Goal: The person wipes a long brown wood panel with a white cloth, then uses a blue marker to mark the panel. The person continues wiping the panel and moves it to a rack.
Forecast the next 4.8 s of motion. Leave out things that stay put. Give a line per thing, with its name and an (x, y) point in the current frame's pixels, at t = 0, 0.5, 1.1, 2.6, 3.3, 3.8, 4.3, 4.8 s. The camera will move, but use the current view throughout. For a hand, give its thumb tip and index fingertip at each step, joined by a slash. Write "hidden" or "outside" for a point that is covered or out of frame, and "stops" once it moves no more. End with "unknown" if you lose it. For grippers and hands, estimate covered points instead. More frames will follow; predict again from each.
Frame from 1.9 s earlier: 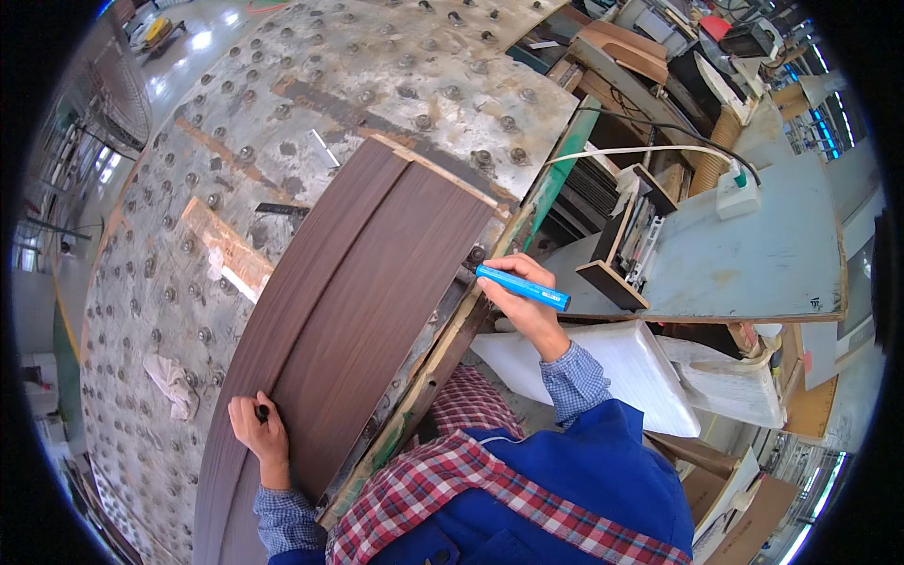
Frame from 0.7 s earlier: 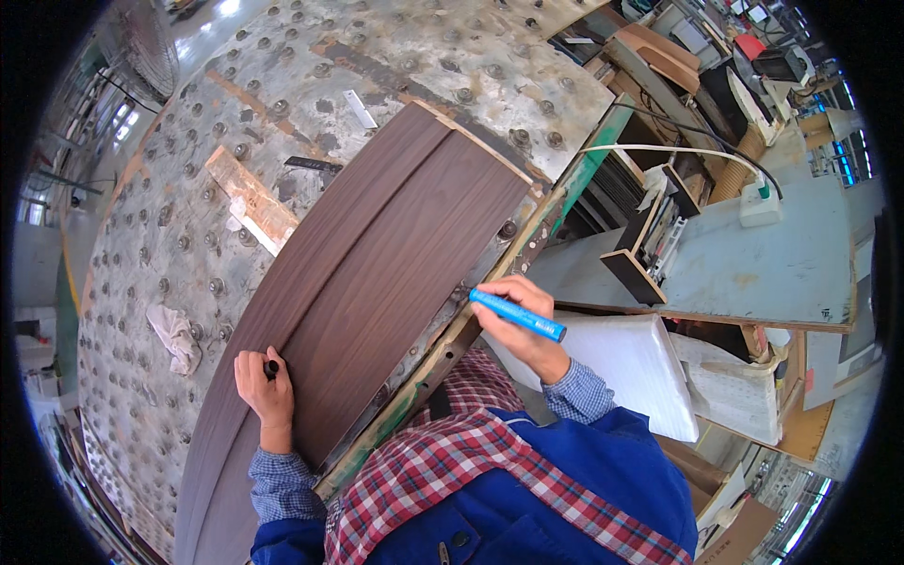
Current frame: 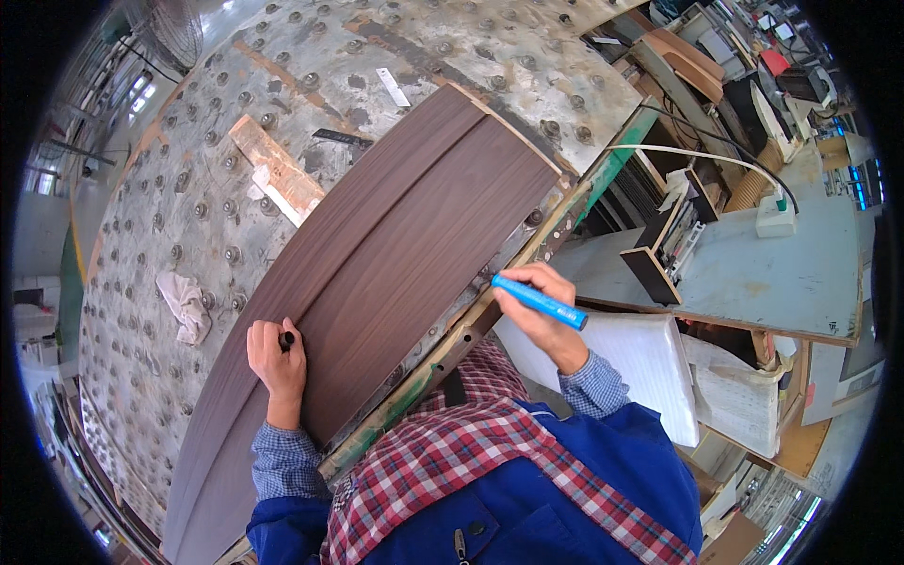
blue marker: (538, 301) (476, 367) (408, 437) (258, 546) outside outside outside outside
black marker cap: (285, 340) (291, 334) (228, 437) outside outside outside outside outside
left hand: (287, 321)/(282, 338) (294, 317)/(286, 333) (232, 423)/(230, 434) outside outside outside outside outside
right hand: (500, 291)/(506, 276) (438, 361)/(443, 344) (377, 429)/(379, 415) (247, 541)/(242, 540) (219, 561)/(216, 560) outside outside outside

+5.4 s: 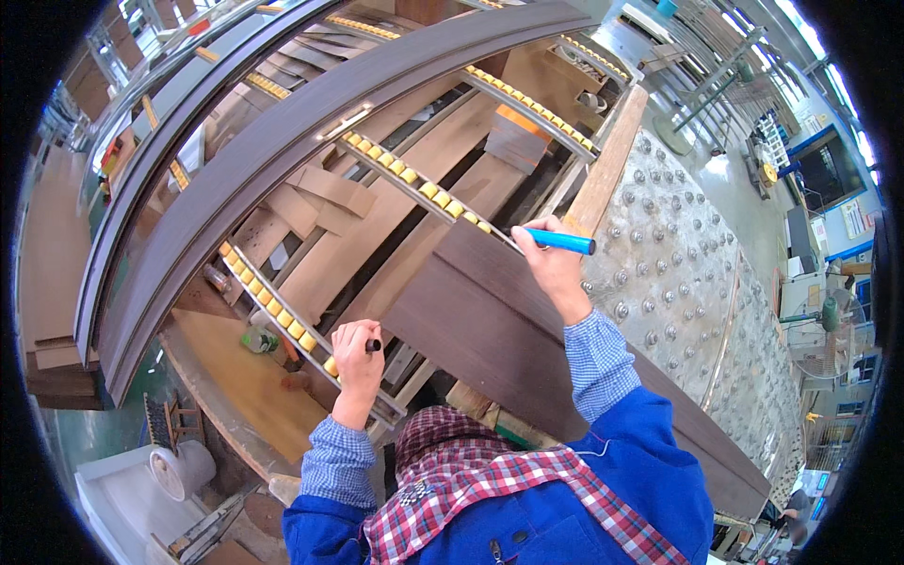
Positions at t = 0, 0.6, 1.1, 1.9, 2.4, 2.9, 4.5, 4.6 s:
blue marker: (555, 240) (504, 190) (499, 188) (546, 220) (640, 301) (697, 363) (759, 443) (760, 445)
black marker cap: (371, 346) (365, 380) (369, 379) (367, 375) (416, 470) (482, 529) (619, 540) (624, 540)
left hand: (377, 329)/(371, 335) (367, 367)/(365, 375) (370, 366)/(367, 374) (368, 364)/(366, 368) (416, 458)/(415, 466) (482, 524)/(484, 527) (618, 544)/(621, 543) (622, 542)/(625, 542)
right hand: (515, 230)/(524, 231) (471, 200)/(480, 208) (470, 201)/(482, 212) (521, 237)/(538, 247) (621, 318)/(631, 322) (684, 379)/(689, 378) (749, 452)/(751, 451) (751, 453)/(753, 452)

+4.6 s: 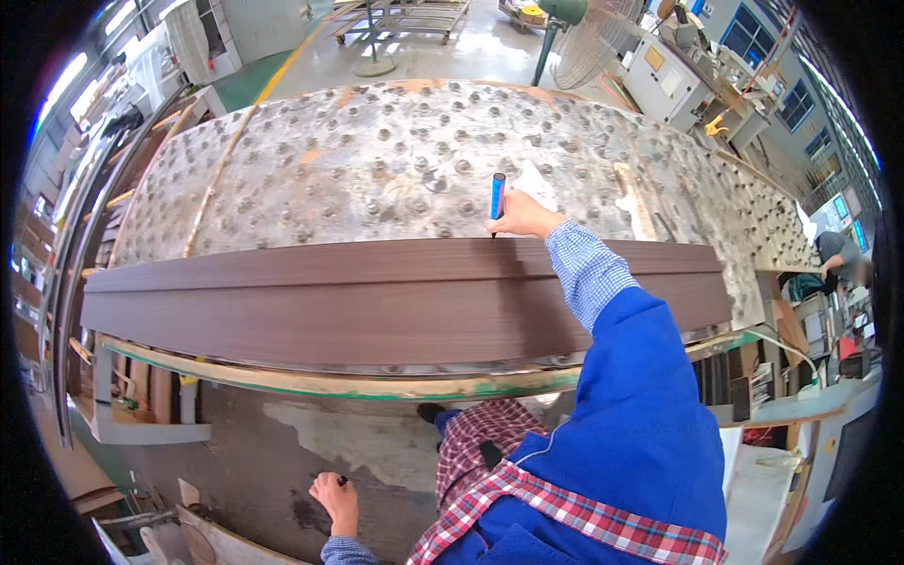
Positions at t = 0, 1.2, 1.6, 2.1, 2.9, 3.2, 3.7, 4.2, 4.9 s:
blue marker: (497, 201) (714, 228) (748, 252) (722, 375) (708, 390) (700, 373) (691, 359) (676, 306) (621, 226)
black marker cap: (342, 480) (588, 403) (655, 358) (654, 398) (662, 394) (656, 389) (668, 362) (659, 321) (625, 251)
left hand: (348, 485)/(343, 483) (555, 404)/(562, 407) (644, 373)/(632, 369) (648, 413)/(642, 405) (648, 412)/(643, 403) (650, 407)/(644, 400) (665, 381)/(659, 379) (651, 318)/(642, 307) (373, 465)/(387, 468)
right hand: (488, 225)/(504, 222) (705, 242)/(708, 243) (724, 252)/(722, 249) (691, 395)/(691, 383) (675, 411)/(672, 396) (673, 397)/(669, 385) (696, 365)/(688, 363) (672, 312)/(664, 307) (563, 218)/(562, 197)

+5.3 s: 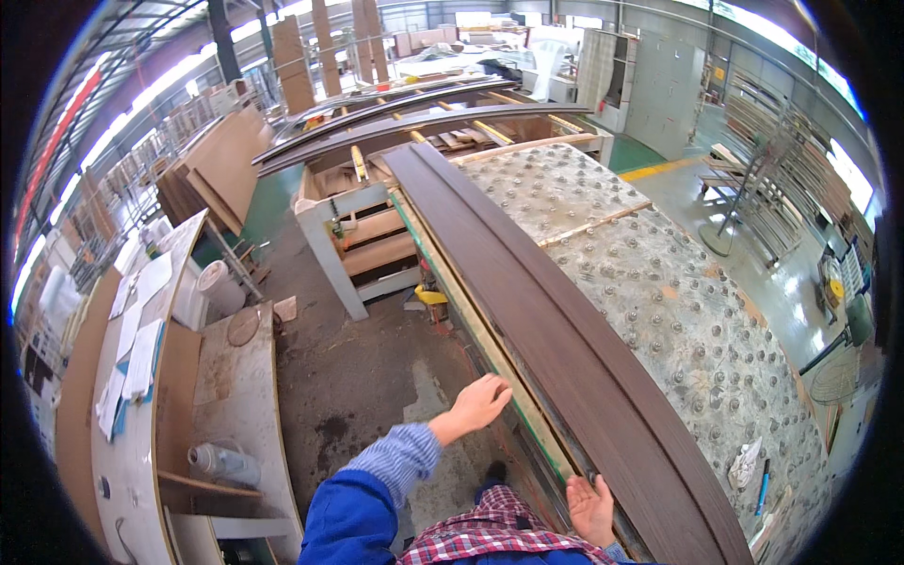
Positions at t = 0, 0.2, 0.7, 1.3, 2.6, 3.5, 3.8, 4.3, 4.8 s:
long brown wood panel: (579, 360) (567, 362) (528, 293) (439, 241) (305, 159) (313, 149) (330, 145) (353, 140) (365, 143)
left hand: (509, 392)/(504, 389) (553, 323)/(548, 308) (569, 298)/(544, 292) (519, 250)/(495, 246) (311, 143)/(304, 150) (295, 147)/(287, 155) (305, 145)/(295, 153) (322, 143)/(314, 153) (340, 145)/(331, 154)
right hand: (602, 477)/(582, 478) (594, 472)/(578, 469) (591, 444)/(553, 441) (564, 362)/(548, 371) (372, 191)/(395, 196) (345, 150)/(349, 152) (366, 145)/(367, 148) (387, 137)/(390, 142) (407, 140)/(412, 144)

